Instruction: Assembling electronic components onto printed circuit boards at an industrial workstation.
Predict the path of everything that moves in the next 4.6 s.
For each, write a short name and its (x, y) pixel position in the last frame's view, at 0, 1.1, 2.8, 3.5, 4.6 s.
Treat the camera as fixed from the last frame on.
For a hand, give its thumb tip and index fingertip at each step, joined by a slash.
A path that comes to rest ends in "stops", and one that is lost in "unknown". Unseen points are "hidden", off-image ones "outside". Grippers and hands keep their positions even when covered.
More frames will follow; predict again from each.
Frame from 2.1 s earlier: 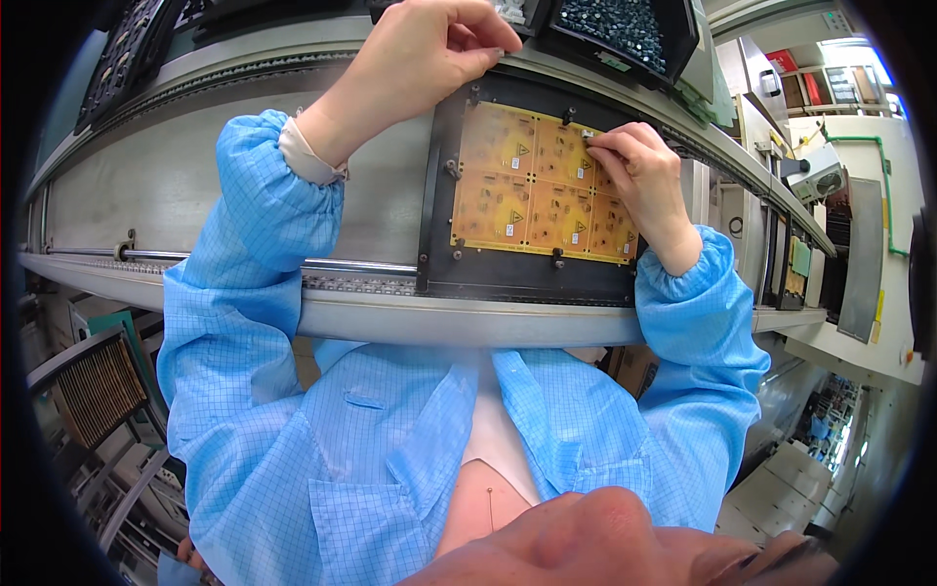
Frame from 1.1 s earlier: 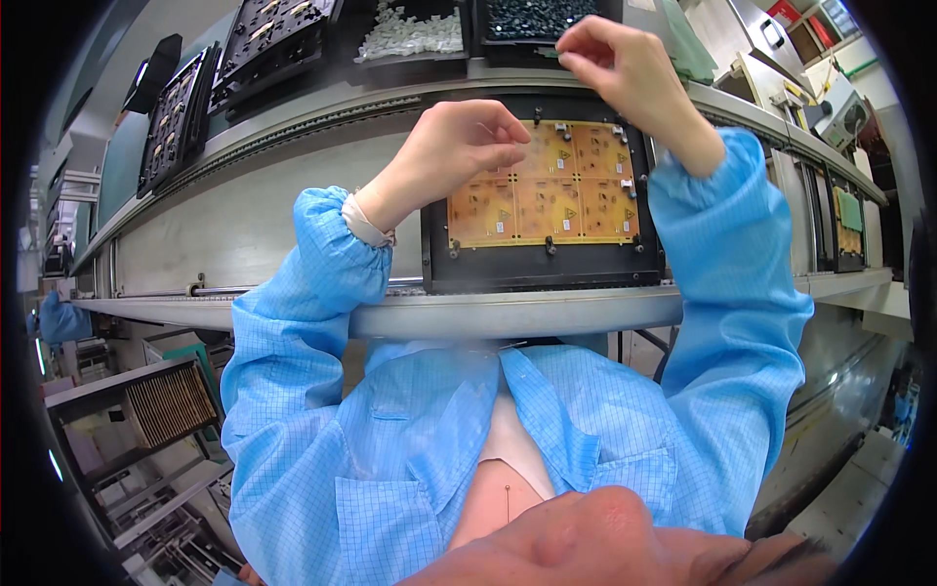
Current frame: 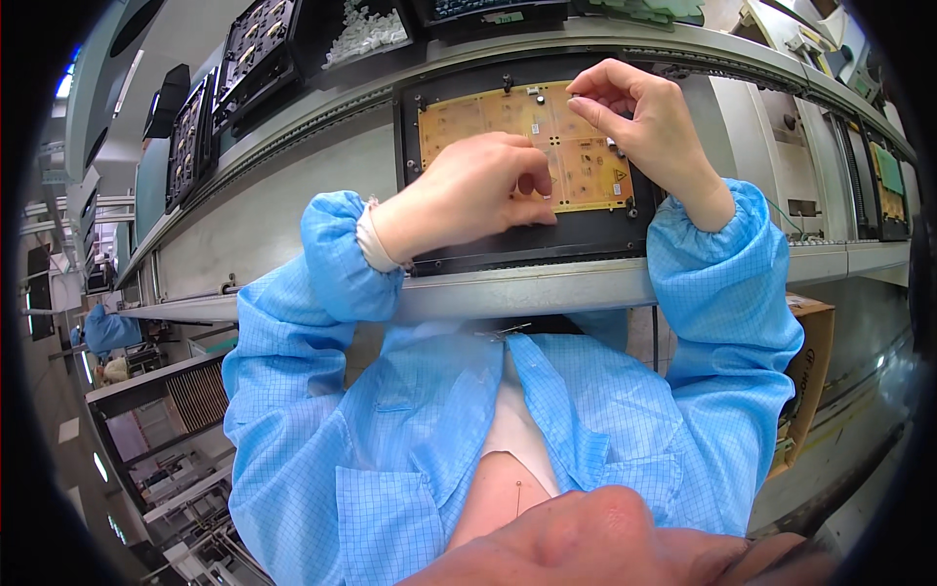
small white connector: (550, 209) (491, 138) (504, 154) (534, 150) (534, 150)
small dark capacitor: (570, 95) (609, 67) (554, 63) (528, 147) (532, 158)
left hand: (543, 215)/(536, 196) (489, 145)/(494, 137) (498, 163)/(494, 155) (407, 21)/(411, 17) (376, 8)/(381, 0)
right hand: (572, 102)/(574, 90) (621, 62)/(618, 51) (568, 63)/(562, 54) (554, 152)/(545, 141) (564, 157)/(559, 148)

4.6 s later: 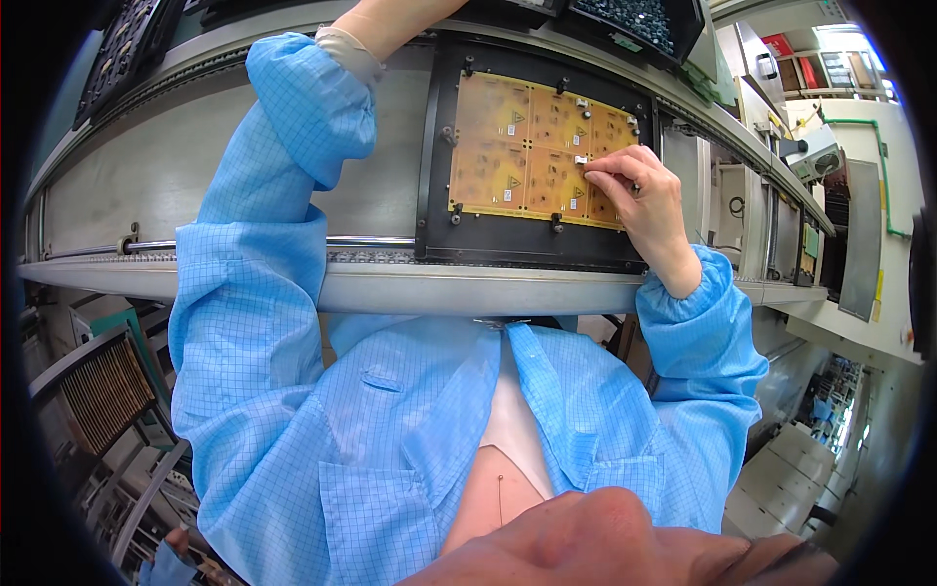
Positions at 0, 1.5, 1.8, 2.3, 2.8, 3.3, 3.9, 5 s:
small white connector: hidden (521, 73) (528, 81) (543, 86) (544, 90) (554, 99) stops
small dark capacitor: (586, 171) (617, 183) stops
small dark capacitor: hidden hidden outside (602, 80) (595, 96) (605, 103) (596, 114) (565, 98)
left hand: outside (496, 75)/(513, 68) (513, 82)/(524, 74) (517, 89)/(533, 81) (515, 86)/(529, 82) (522, 49)/(521, 48) outside (527, 104)/(534, 94)
right hand: (597, 174)/(595, 164) outside (635, 1)/outside (605, 85)/(596, 76) (602, 100)/(583, 95) (608, 99)/(591, 105) (608, 117)/(585, 101) (575, 103)/(566, 94)

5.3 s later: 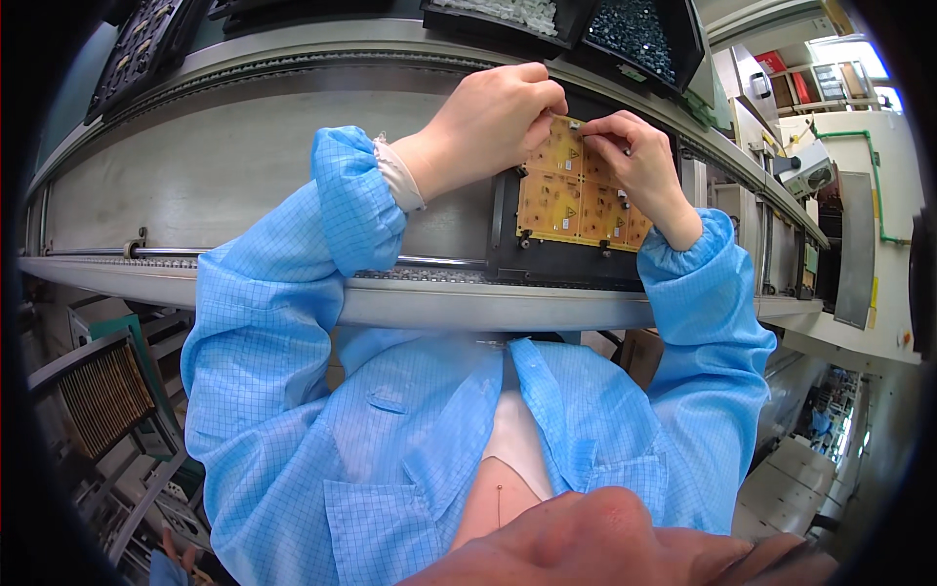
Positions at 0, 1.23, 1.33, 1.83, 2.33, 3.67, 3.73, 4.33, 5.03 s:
small white connector: (556, 113) (560, 103) (568, 112) (562, 134) (613, 170) (608, 193) (609, 195) (625, 204) (619, 200)
small dark capacitor: (581, 135) (601, 148) stops
small dark capacitor: hidden hidden hidden (634, 27) (617, 165) (624, 166) (625, 166) (620, 190) (593, 200)
left hand: (545, 118)/(550, 113) (545, 103)/(544, 101) (552, 109)/(547, 108) (544, 112)/(543, 124) (571, 163)/(572, 156) (565, 182)/(558, 175) (566, 183)/(559, 176) (578, 190)/(572, 184) (578, 195)/(570, 194)
right hand: (595, 137)/(586, 127) (626, 67)/(629, 60) (630, 43)/(632, 35) (634, 34)/(631, 31) (614, 167)/(605, 156) (623, 173)/(615, 156) (624, 174)/(615, 157) (620, 189)/(604, 172) (585, 204)/(596, 190)

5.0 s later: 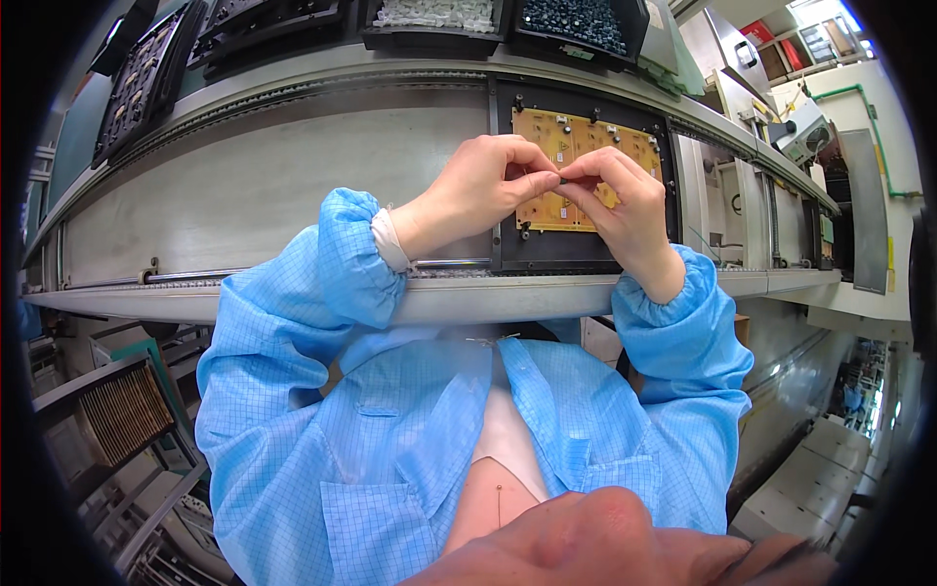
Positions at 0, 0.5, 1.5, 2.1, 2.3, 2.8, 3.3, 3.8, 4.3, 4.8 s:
green rectangular cover plate with label: hidden hidden hidden hidden hidden hidden (639, 5) outside (698, 21) (648, 139)
small dark capacitor: (561, 179) (571, 190) (578, 179) (577, 178) (583, 179) (535, 185) stops
left hand: (553, 179)/(547, 180) (556, 184)/(548, 187) (529, 151)/(522, 149) (514, 186)/(511, 179) (514, 194)/(513, 184) (447, 194)/(447, 189) (431, 200)/(434, 195) (429, 215)/(439, 210) (499, 176)/(530, 150) (589, 156)/(647, 99)
right hand: (561, 187)/(570, 172) (579, 196)/(575, 184) (587, 184)/(585, 174) (590, 187)/(585, 174) (597, 186)/(592, 174) (642, 34)/(670, 40) (615, 14)/(654, 17) (614, 6)/(645, 8) (697, 47)/(709, 15) (662, 167)/(679, 116)

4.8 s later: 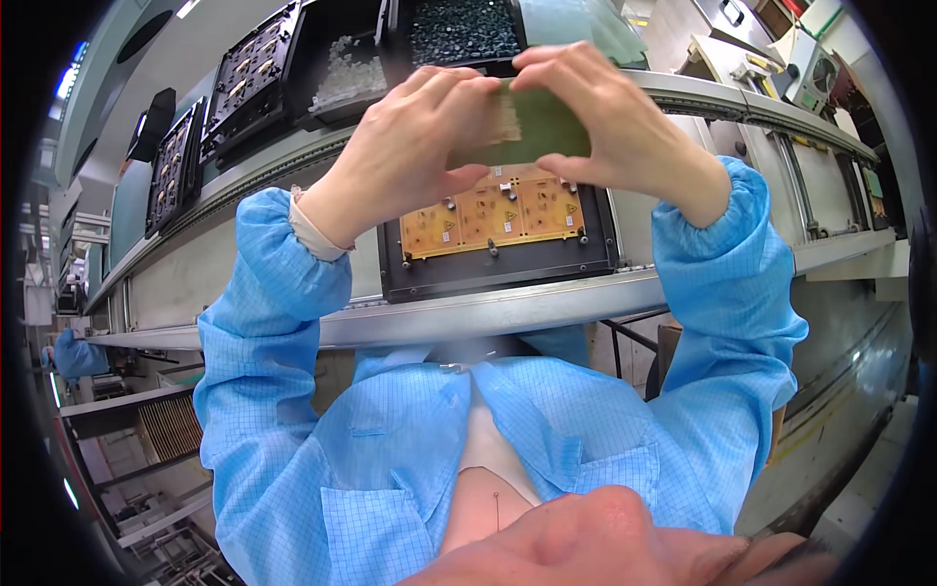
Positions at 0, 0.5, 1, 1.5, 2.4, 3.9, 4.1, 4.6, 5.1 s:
green rectangular cover plate with label: (512, 126) (499, 157) (503, 156) (505, 158) (496, 164) (502, 163) (501, 163) (505, 161) (508, 170)
left hand: (473, 164)/(496, 87) (460, 193)/(470, 130) (465, 192)/(477, 130) (467, 193)/(484, 133) (435, 210)/(442, 149) (472, 163)/(469, 117) (447, 209)/(460, 135) (444, 201)/(463, 136) (445, 211)/(463, 143)
right hand: (559, 149)/(535, 88) (598, 143)/(603, 123) (598, 145)/(602, 136) (595, 150)/(598, 140) (604, 154)/(606, 149) (596, 162)/(597, 146) (599, 158)/(604, 152) (591, 158)/(596, 155) (595, 164)/(599, 164)

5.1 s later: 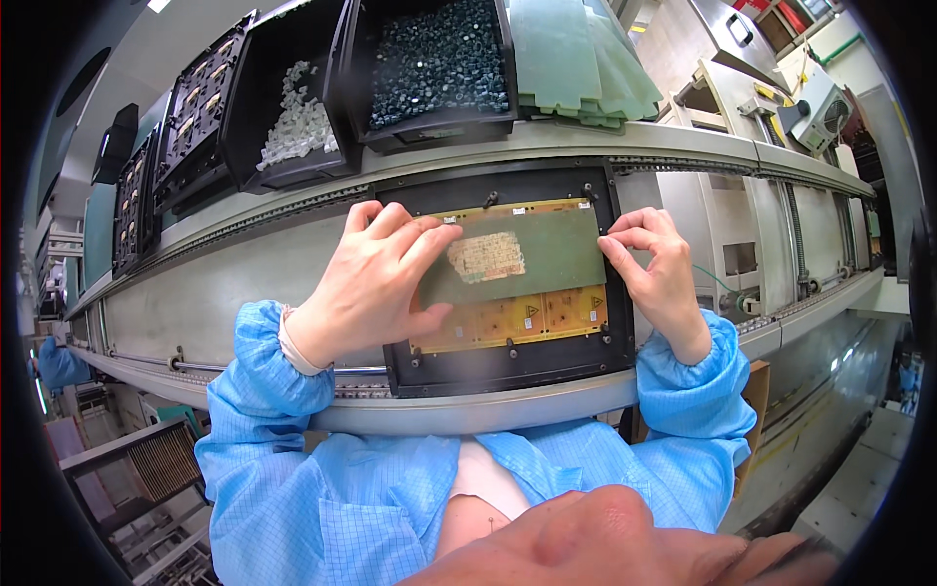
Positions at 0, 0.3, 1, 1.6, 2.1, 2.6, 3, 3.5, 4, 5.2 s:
green rectangular cover plate with label: (508, 256) (505, 250) (508, 244) (509, 243) (514, 247) (526, 251) stops
left hand: (434, 305)/(455, 229) (429, 297)/(454, 224) (430, 290)/(456, 221) (435, 292)/(456, 227) (408, 276)/(401, 225) (444, 300)/(446, 231) (450, 302)/(465, 229) (447, 299)/(463, 228) (354, 331)/(351, 312) (139, 246)/(152, 251)

